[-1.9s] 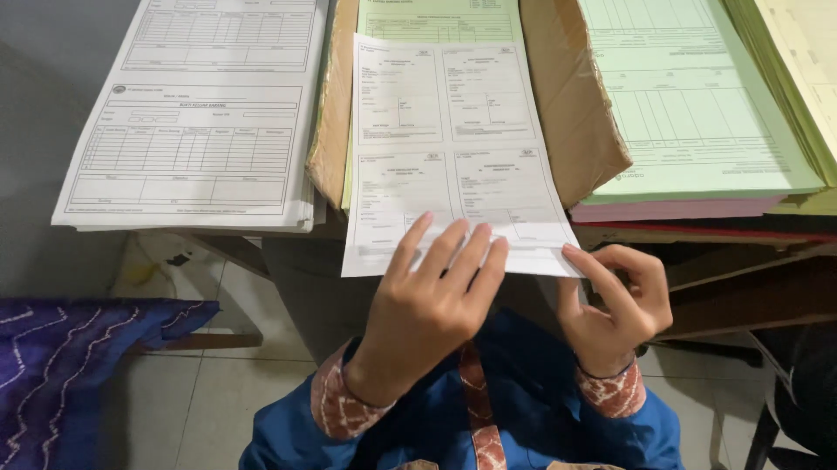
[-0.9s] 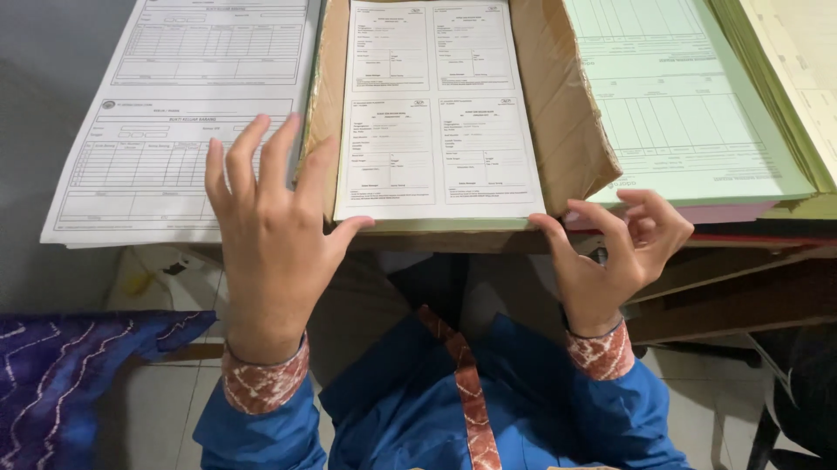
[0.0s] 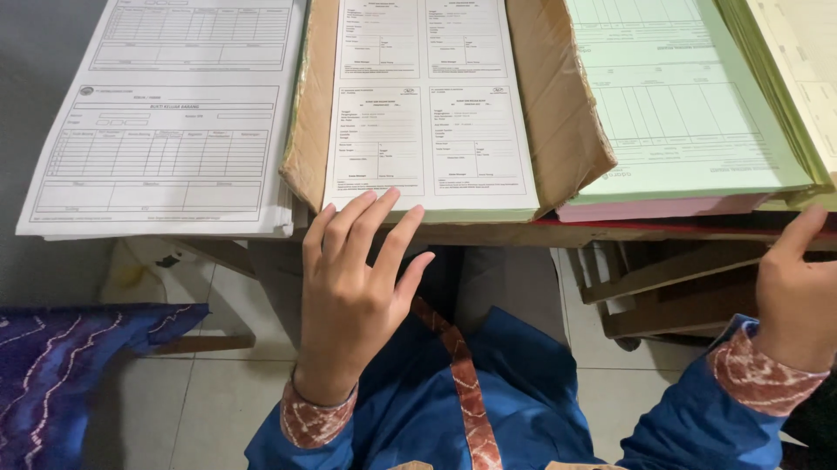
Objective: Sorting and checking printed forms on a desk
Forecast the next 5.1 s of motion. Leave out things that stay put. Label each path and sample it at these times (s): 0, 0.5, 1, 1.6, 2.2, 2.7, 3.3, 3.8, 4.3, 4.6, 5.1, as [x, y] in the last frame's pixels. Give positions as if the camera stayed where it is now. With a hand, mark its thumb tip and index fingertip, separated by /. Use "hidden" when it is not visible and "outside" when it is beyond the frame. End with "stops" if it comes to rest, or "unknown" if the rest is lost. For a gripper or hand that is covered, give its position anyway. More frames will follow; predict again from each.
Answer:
yellow printed form: [804, 59] hidden hidden [574, 121] [453, 150] [431, 121] [432, 85] stops
green sheet with two column forms: [660, 65] [660, 65] [660, 65] [660, 65] [660, 65] [660, 65] [660, 65] [669, 72] [670, 75] [677, 68] [586, 96]
left hand: [428, 244]/[417, 213] [426, 252]/[413, 220] [424, 253]/[413, 221] [470, 254]/[482, 237] [350, 240]/[379, 243] [472, 271]/[469, 231] [470, 241]/[450, 184] [469, 243]/[450, 182] [467, 242]/[447, 188] [470, 244]/[454, 192] [451, 200]/[417, 144]

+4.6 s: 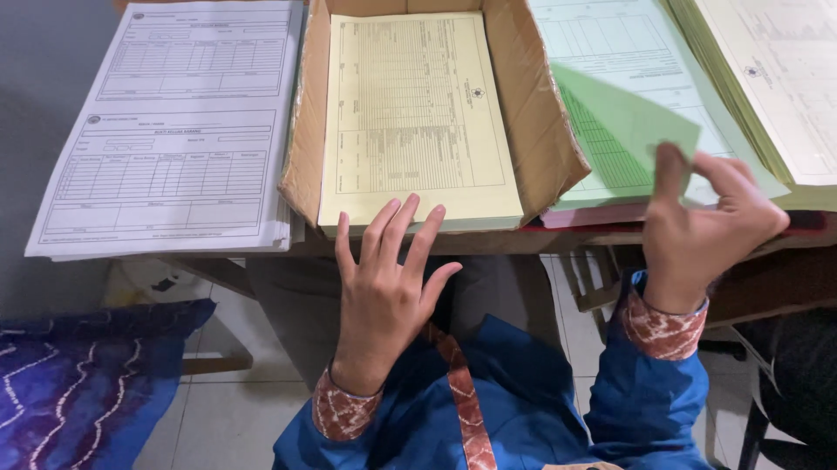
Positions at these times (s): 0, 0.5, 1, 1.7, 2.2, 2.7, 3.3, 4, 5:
green sheet with two column forms: [634, 91] [551, 120] [466, 155] [482, 188] [432, 245] [465, 231] [445, 193] [423, 131] [414, 122]
left hand: [458, 260]/[439, 210] [438, 218]/[402, 166] [339, 172]/[333, 186] [387, 291]/[384, 302] [476, 427]/[503, 368] [562, 365]/[569, 354] [487, 325]/[492, 305] [491, 248]/[483, 198] [286, 253]/[231, 205]
right hand: [661, 138]/[667, 151] [628, 262]/[640, 228] [632, 266]/[646, 222] [556, 314]/[672, 235] [559, 217]/[599, 117] [545, 232]/[620, 102] [536, 172]/[575, 63] [520, 234]/[519, 218] [525, 221]/[520, 220]

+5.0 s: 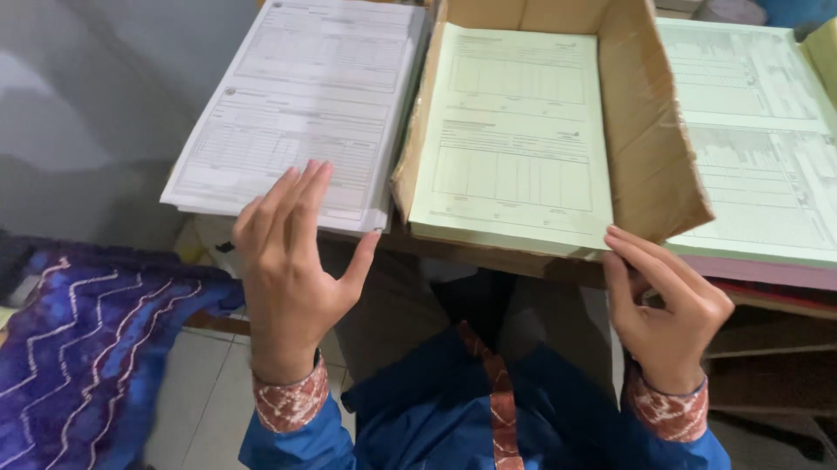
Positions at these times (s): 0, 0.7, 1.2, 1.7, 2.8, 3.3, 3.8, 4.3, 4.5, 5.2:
green sheet with two column forms: [515, 128] [489, 132] [489, 132] [489, 132] hidden hidden hidden hidden hidden hidden
white sheet with two table forms: [307, 98] [300, 143] [533, 165] [509, 160] [519, 122] stops
yellow printed form: outside outside outside outside outside [818, 174] [736, 210] [613, 208] [574, 177] [481, 218]
left hand: [373, 232]/[336, 178] [346, 243]/[341, 241] [531, 317]/[534, 311] [514, 285]/[525, 279] [535, 270]/[529, 231] [539, 268]/[534, 230] [534, 241]/[503, 176] [529, 189]/[495, 144] [478, 204]/[436, 158] [505, 333]/[497, 313]
right hand: [612, 246]/[607, 244] [589, 214]/[600, 196] [588, 258]/[591, 248] [590, 296]/[602, 274] unknown

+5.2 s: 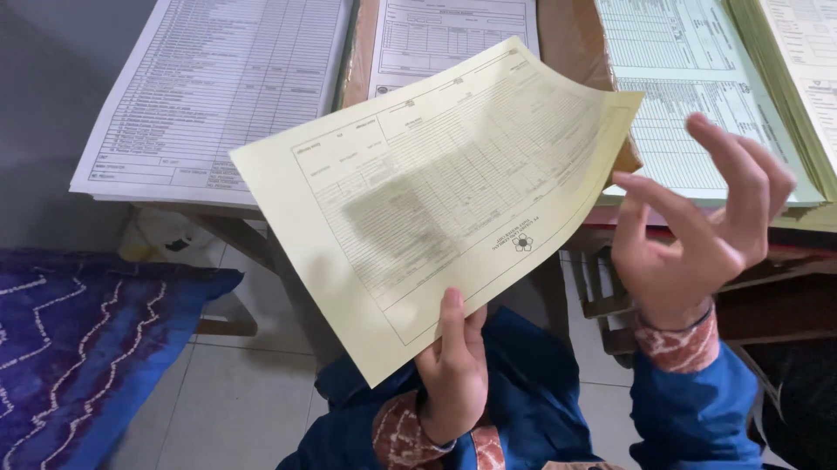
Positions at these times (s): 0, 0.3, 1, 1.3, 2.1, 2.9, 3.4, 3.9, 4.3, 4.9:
yellow printed form: [438, 196] [466, 194] [485, 183] [464, 145] [454, 130] [450, 115] stops
green sheet with two checklists: [680, 76] [680, 76] [680, 76] [680, 76] [680, 76] [691, 108] [695, 116] [589, 96] [509, 137] [472, 125]
left hand: [471, 311]/[462, 291] [521, 304]/[499, 262] [477, 306]/[488, 340] [466, 255]/[486, 280] [413, 264]/[357, 198] [391, 231]/[354, 191] [383, 224]/[353, 192] [396, 228]/[356, 180] [424, 242]/[431, 237] [422, 252]/[418, 245]
right hand: [649, 170]/[636, 186] [555, 276]/[551, 234] [560, 178]/[577, 129] [625, 201]/[636, 173] [547, 252]/[629, 221] [677, 235]/[680, 227] [722, 197]/[735, 208] [683, 187]/[654, 195] [457, 229]/[464, 250] [558, 275]/[583, 256]

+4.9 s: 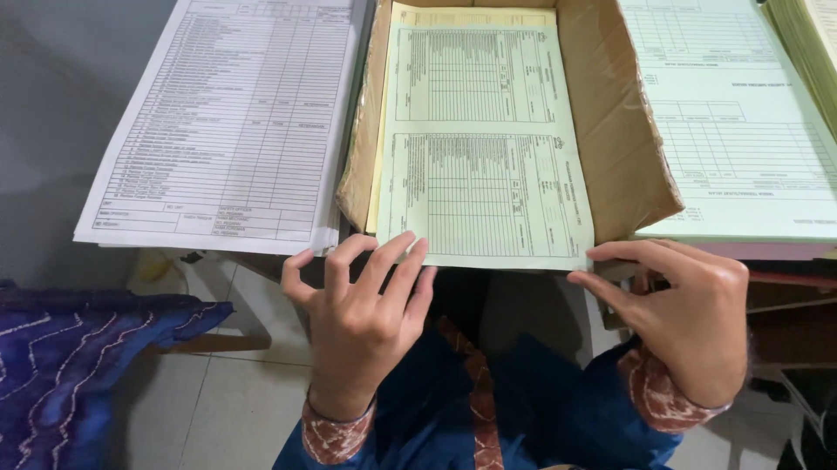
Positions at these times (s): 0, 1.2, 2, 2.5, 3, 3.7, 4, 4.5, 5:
green sheet with two checklists: [477, 131] [466, 114] [462, 112] [462, 112] [462, 112] [462, 112] [462, 112] [462, 112] hidden
white checklist sheet: [235, 111] [235, 111] [235, 111] [235, 133] [203, 151] [419, 139] [465, 159] [466, 133] [480, 103]
left hand: [430, 258]/[426, 251] [377, 246]/[322, 216] [385, 244]/[337, 218] [261, 254]/[259, 232] [205, 264]/[222, 265] [511, 264]/[522, 253] [567, 297]/[568, 291] [539, 250]/[550, 242] [413, 234]/[384, 159]
right hand: [569, 278]/[593, 260] [567, 242]/[610, 262] [557, 256]/[601, 266] [515, 247]/[538, 225] unknown

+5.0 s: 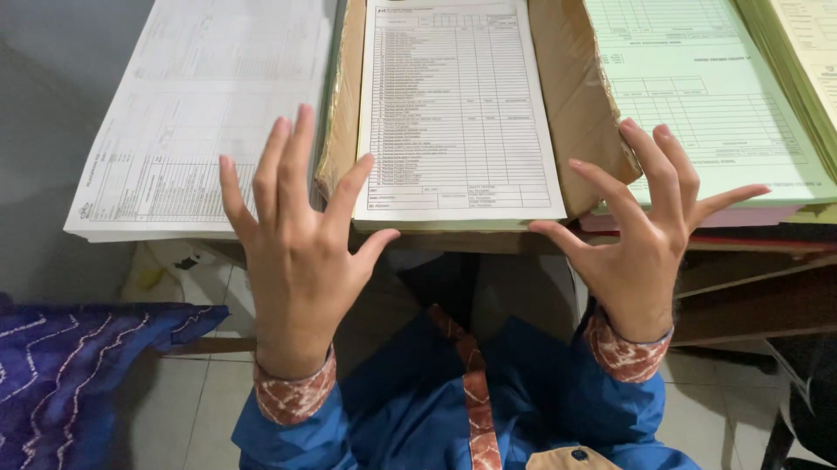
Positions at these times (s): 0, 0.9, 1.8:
white checklist sheet: [456, 102] [448, 102] [430, 112]
left hand: [400, 232]/[367, 161] [385, 223]/[370, 150] [454, 244]/[447, 209]
right hand: [521, 216]/[566, 167] [506, 206]/[538, 156] [497, 215]/[529, 162]

